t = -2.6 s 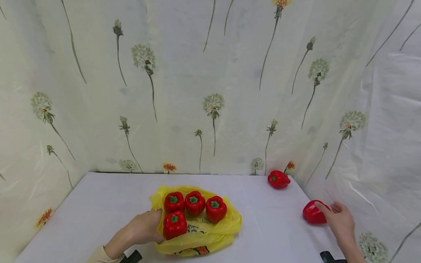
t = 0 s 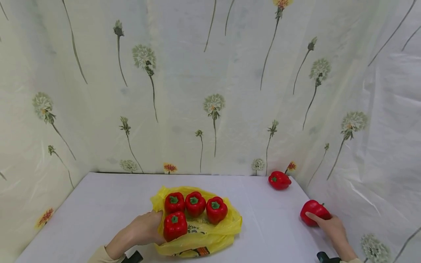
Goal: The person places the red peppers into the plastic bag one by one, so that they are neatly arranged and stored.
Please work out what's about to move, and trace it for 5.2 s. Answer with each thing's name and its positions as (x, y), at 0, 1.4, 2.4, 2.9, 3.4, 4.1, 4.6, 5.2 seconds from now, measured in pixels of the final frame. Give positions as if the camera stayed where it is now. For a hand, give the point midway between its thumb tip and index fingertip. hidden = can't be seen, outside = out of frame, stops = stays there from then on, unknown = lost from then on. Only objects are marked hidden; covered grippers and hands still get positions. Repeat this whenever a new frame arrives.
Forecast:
red bell pepper: (314, 213) (303, 209) (281, 212) (285, 217) (283, 219) (283, 219) (288, 214) (288, 214)
right hand: (323, 212) (310, 206) (302, 206) (295, 205) (291, 210) (291, 214) (294, 208) (294, 207)

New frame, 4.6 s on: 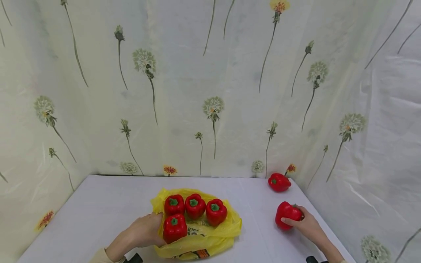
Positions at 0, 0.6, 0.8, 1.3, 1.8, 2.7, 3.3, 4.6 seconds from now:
red bell pepper: (288, 216) (288, 216) (287, 216) (288, 215) (288, 214) (288, 209) (284, 206) (263, 202)
right hand: (294, 210) (294, 209) (293, 211) (294, 210) (295, 208) (296, 203) (291, 201) (271, 197)

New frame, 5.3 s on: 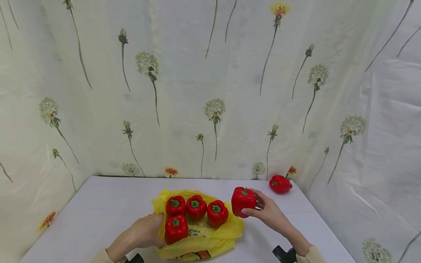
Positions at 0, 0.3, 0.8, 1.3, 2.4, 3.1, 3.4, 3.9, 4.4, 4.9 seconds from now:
red bell pepper: (243, 202) (234, 203) (218, 208) (208, 214) (198, 224) (195, 225) (194, 225) (193, 223) stops
right hand: (251, 196) (242, 197) (227, 203) (216, 209) (207, 220) (205, 222) (205, 222) (203, 220) stops

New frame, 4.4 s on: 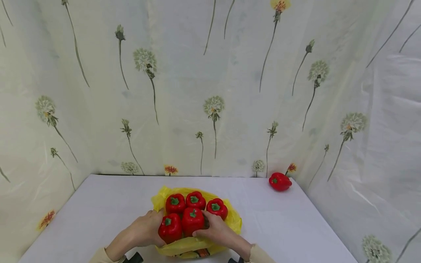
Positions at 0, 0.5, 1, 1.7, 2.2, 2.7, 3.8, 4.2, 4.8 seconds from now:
right hand: (203, 218) (201, 217) (205, 216) (205, 219) (210, 225) (221, 227) (246, 206) (254, 200) (271, 191)

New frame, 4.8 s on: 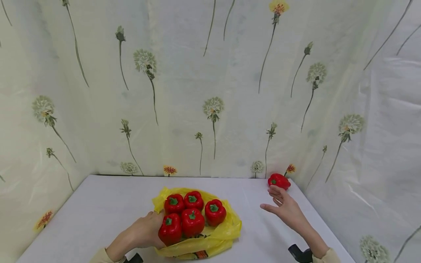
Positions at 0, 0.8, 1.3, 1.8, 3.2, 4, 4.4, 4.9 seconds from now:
right hand: (271, 192) (286, 184) (288, 185) (288, 186) (283, 179) (282, 180) (284, 182) (286, 182)

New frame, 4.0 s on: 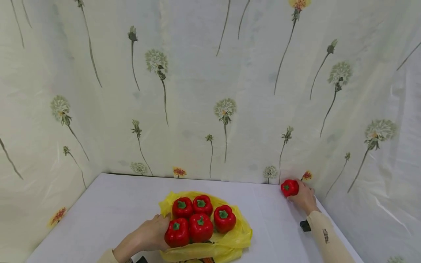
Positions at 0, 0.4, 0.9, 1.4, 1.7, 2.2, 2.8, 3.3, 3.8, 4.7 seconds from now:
red bell pepper: (290, 188) (291, 191) (294, 192) (304, 193) (302, 192) (289, 188) (268, 183) (248, 195) (233, 215) (226, 235)
right hand: (297, 187) (298, 190) (301, 190) (310, 190) (309, 190) (297, 185) (277, 181) (257, 192) (241, 210) (235, 228)

